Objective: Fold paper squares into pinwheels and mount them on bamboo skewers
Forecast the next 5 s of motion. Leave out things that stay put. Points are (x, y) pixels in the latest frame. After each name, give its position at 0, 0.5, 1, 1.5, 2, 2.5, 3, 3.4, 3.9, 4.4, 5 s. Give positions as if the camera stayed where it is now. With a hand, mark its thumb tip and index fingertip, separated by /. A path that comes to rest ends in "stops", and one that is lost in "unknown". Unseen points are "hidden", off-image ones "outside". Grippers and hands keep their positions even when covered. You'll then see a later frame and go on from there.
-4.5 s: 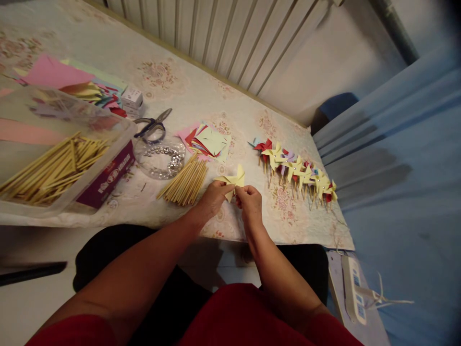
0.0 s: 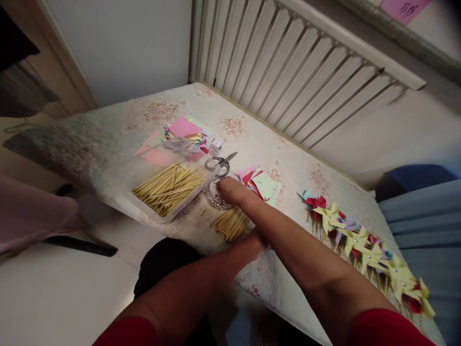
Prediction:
small silver thumbtack: hidden hidden hidden (245, 180) (298, 262) hidden hidden hidden hidden (309, 265) (286, 237)
right hand: (222, 192)/(220, 192) (223, 196)/(220, 194) (224, 190)/(221, 190) (249, 182)/(246, 183) (302, 262)/(301, 267) (293, 266)/(288, 265) (293, 264)/(290, 267) (293, 265)/(290, 268) (294, 267)/(290, 268) (311, 269)/(309, 272) (289, 241)/(288, 241)

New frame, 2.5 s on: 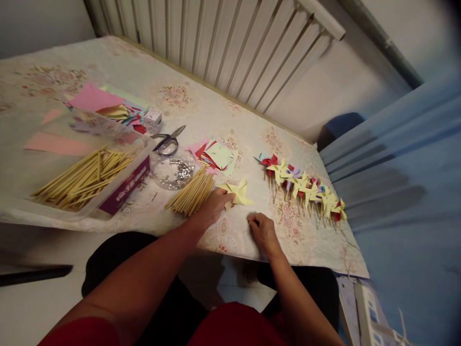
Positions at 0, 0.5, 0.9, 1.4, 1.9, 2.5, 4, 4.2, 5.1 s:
small silver thumbtack: hidden hidden hidden hidden (261, 216) (239, 199) hidden hidden hidden
right hand: (252, 221)/(248, 221) (251, 219)/(249, 223) (252, 220)/(249, 223) (253, 221)/(250, 223) (262, 218)/(261, 221) (241, 201)/(241, 202) (243, 202)/(241, 205) stops

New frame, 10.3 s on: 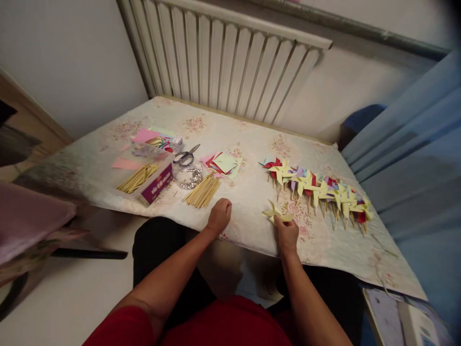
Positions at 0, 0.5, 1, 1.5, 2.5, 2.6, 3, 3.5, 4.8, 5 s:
bamboo skewer: hidden hidden hidden hidden (245, 222) (245, 222) (238, 214) stops
left hand: (229, 206)/(231, 209) (219, 210)/(220, 201) (218, 205)/(219, 200) (219, 200)/(220, 199) (244, 221)/(240, 220) (244, 221)/(240, 218) (233, 212)/(231, 203) (230, 209)/(227, 201) stops

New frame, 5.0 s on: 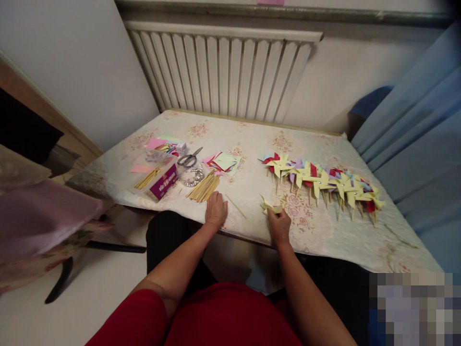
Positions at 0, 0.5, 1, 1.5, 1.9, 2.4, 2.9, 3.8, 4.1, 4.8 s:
bamboo skewer: (236, 207) (236, 207) (237, 207) (242, 200) (238, 211) (238, 215) (234, 215) (234, 217) stops
left hand: (225, 202)/(224, 197) (225, 203)/(224, 198) (232, 199)/(226, 200) (238, 206)/(238, 205) (245, 203)/(242, 200) (246, 202)/(244, 201) (245, 200)/(245, 198) (245, 201)/(243, 204) stops

